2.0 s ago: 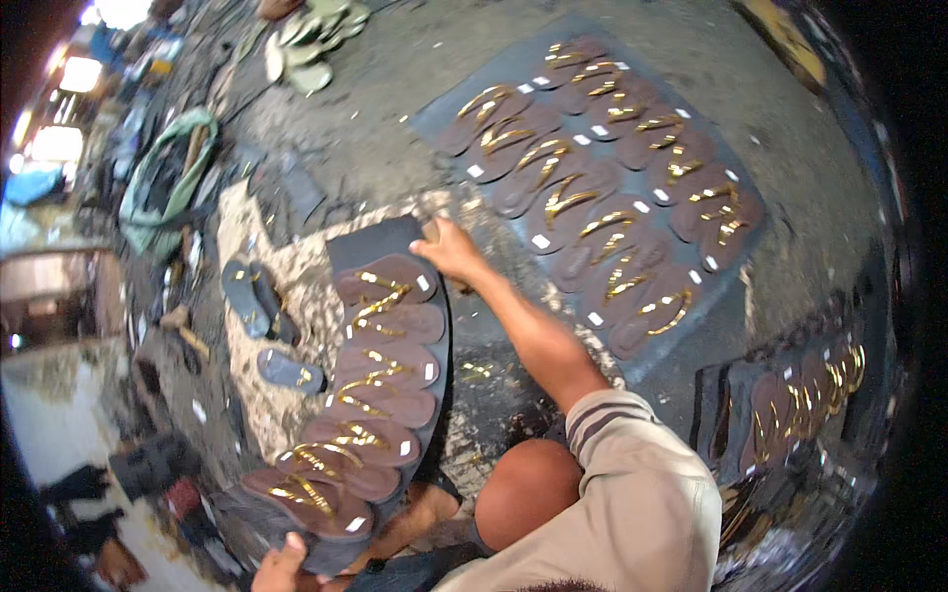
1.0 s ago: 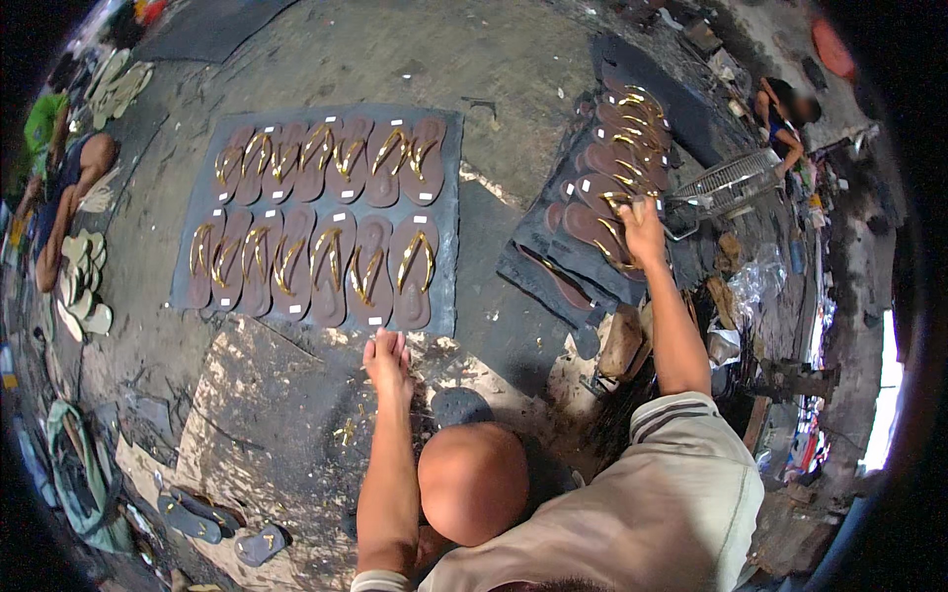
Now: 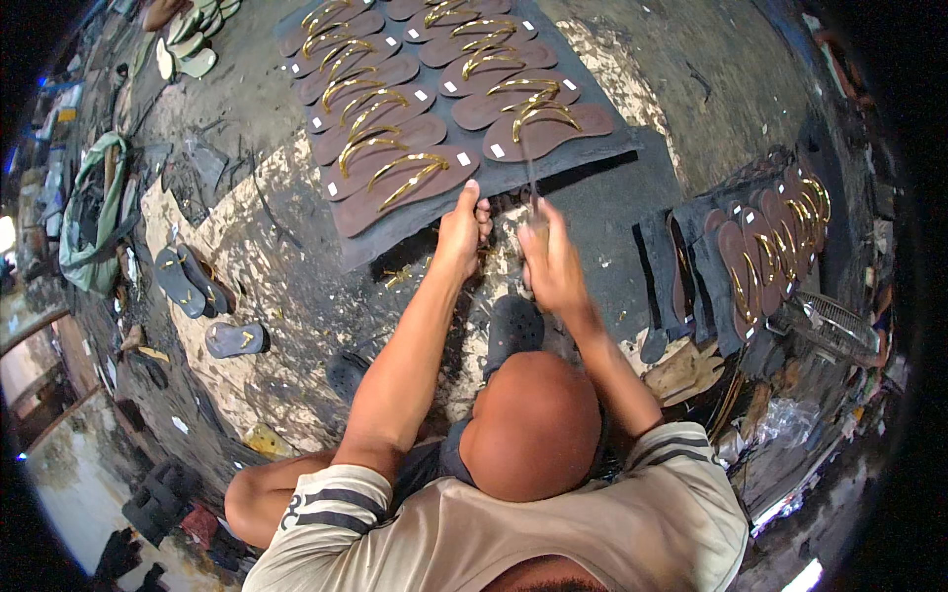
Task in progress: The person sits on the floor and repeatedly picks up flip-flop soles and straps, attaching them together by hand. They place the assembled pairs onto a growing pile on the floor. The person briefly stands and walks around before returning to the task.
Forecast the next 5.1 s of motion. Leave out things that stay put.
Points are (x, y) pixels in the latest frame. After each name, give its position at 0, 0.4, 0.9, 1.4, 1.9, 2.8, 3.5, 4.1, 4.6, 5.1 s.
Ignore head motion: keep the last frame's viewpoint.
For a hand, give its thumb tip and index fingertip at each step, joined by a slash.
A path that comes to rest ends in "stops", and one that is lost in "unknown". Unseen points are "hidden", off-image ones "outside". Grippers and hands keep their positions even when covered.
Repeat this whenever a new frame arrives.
rubber strip with brown gold-strapped flip-flops: (370, 118) (363, 117) (356, 110) (343, 127) (305, 151) (400, 201) (779, 252) stops
rubber strip with brown gold-strapped flip-flops: (496, 67) (490, 74) (484, 71) (489, 74) (493, 78) (493, 78) (493, 78) (463, 114) (404, 119) (418, 122)
knife with wooden handle: (533, 200) (487, 207) hidden hidden hidden hidden hidden (671, 198) (583, 172) (551, 255)
left hand: (465, 177)/(481, 203) (458, 176)/(465, 202) (451, 168)/(455, 201) (431, 194)/(435, 250) (372, 339)/(382, 383) (186, 417)/(200, 416) (516, 204)/(503, 200) (404, 146)/(422, 145) (482, 201)/(494, 227) (518, 187)/(525, 212)
right hand: (524, 235)/(531, 218) (494, 231)/(500, 225) (464, 173)/(458, 167) (455, 161)/(456, 145) (367, 67)/(370, 52) (520, 16)/(556, 13) (765, 291)/(782, 283) (637, 200)/(645, 195) (557, 201)/(569, 184) (550, 283)/(563, 270)

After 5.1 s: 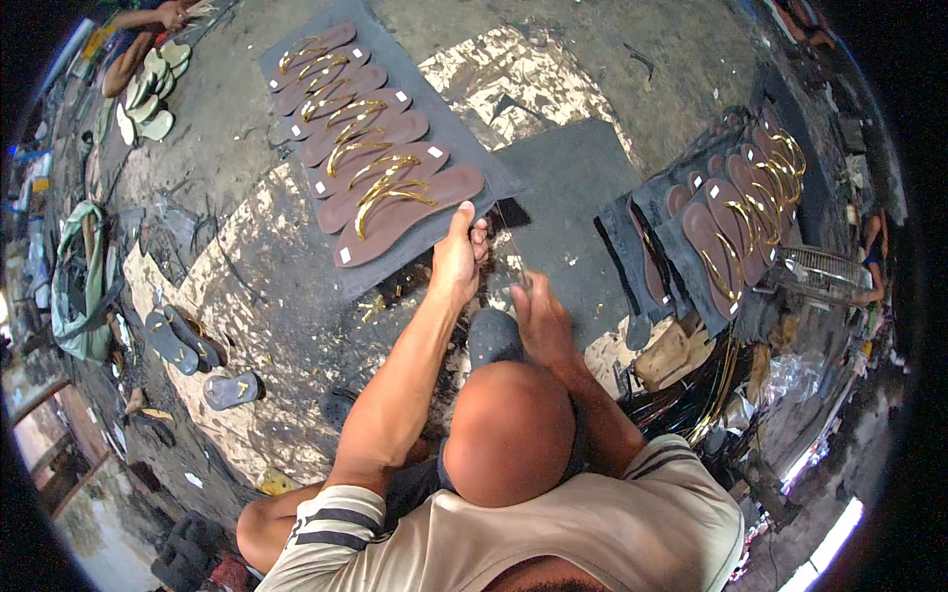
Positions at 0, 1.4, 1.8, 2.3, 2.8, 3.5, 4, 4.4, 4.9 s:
rubber strip with brown gold-strapped flip-flops: (370, 155) (271, 234) (279, 323) (296, 316) (314, 310) (308, 338) (297, 292) (321, 197) (750, 198)
knife with wooden handle: (515, 263) hidden hidden hidden hidden hidden (354, 265) (352, 143) (829, 290)
long thin rubber offcut: hidden (429, 140) (447, 143) (454, 136) (432, 102) (101, 262) hidden hidden hidden
left hand: (469, 204)/(481, 227) (319, 411)/(348, 455) (266, 534)/(286, 556) (300, 449)/(306, 453) (316, 444)/(322, 442) (318, 462)/(324, 450) (326, 425)/(345, 408) (281, 346)/(295, 330) (644, 217)/(641, 194)
right hand: (518, 291)/(531, 275) (340, 101)/(347, 96) (370, 58)/(387, 46) (459, 136)/(478, 114) (431, 130)/(441, 110) (136, 298)/(124, 261) (339, 289)/(351, 280) (328, 169)/(343, 151) (805, 290)/(813, 295)

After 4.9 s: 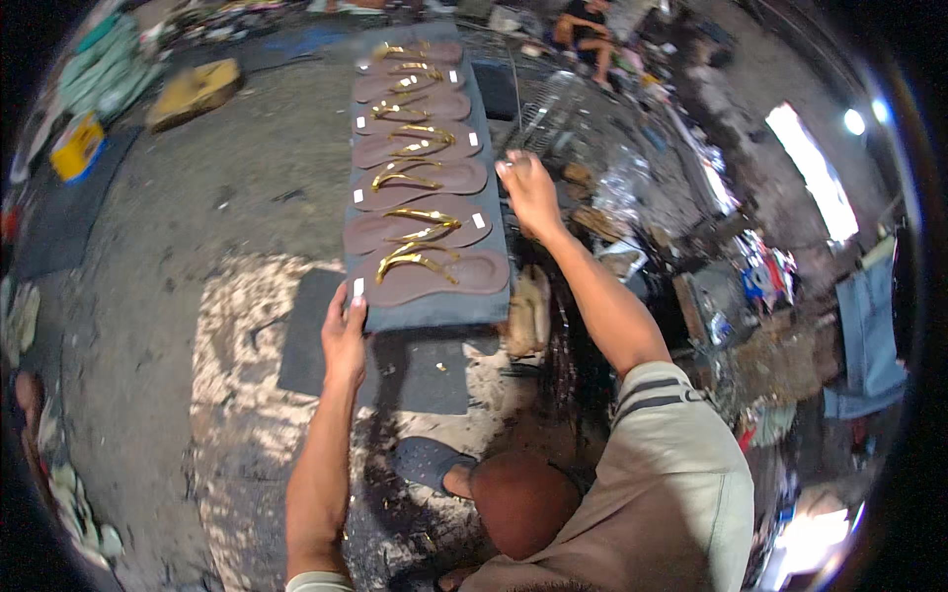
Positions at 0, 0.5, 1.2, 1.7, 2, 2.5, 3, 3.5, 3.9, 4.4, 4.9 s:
knife with wooden handle: (517, 141) (556, 359) hidden hidden hidden hidden hidden hidden hidden hidden hidden
left hand: (361, 302)/(351, 287) (344, 359)/(339, 353) (80, 506)/(97, 494) unknown
right hand: (502, 170)/(515, 159) (549, 391)/(567, 363) (620, 397)/(617, 400) (453, 311)/(471, 311) (442, 386)/(446, 406) (444, 59)/(450, 65) (445, 34)/(438, 42) (509, 29)/(501, 33) (598, 8)/(597, 16) (616, 52)/(613, 58) (651, 86)/(647, 91)

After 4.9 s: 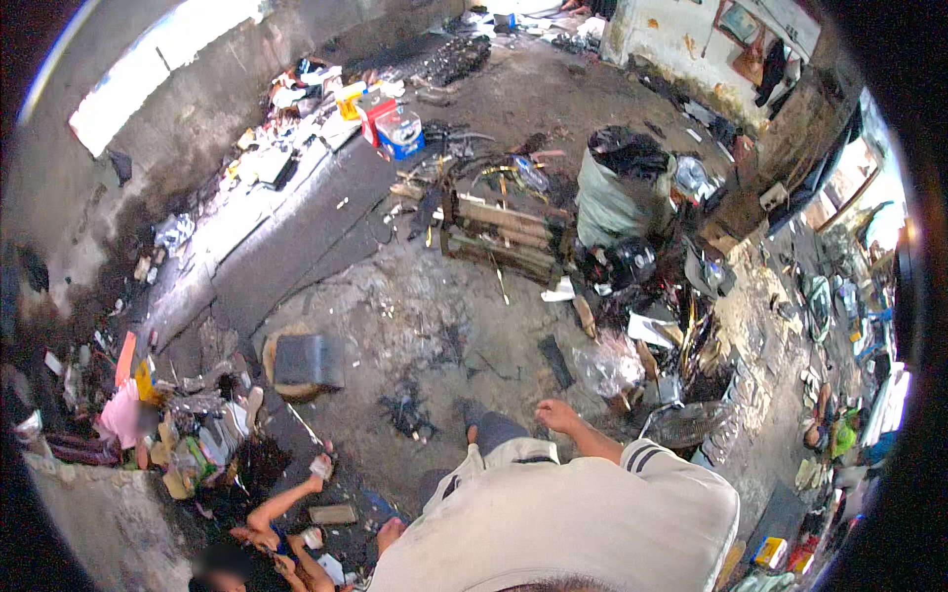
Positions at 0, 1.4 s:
left hand: (393, 517)/(395, 515) (308, 249)/(311, 254)
right hand: (538, 413)/(541, 412) (455, 224)/(454, 227)

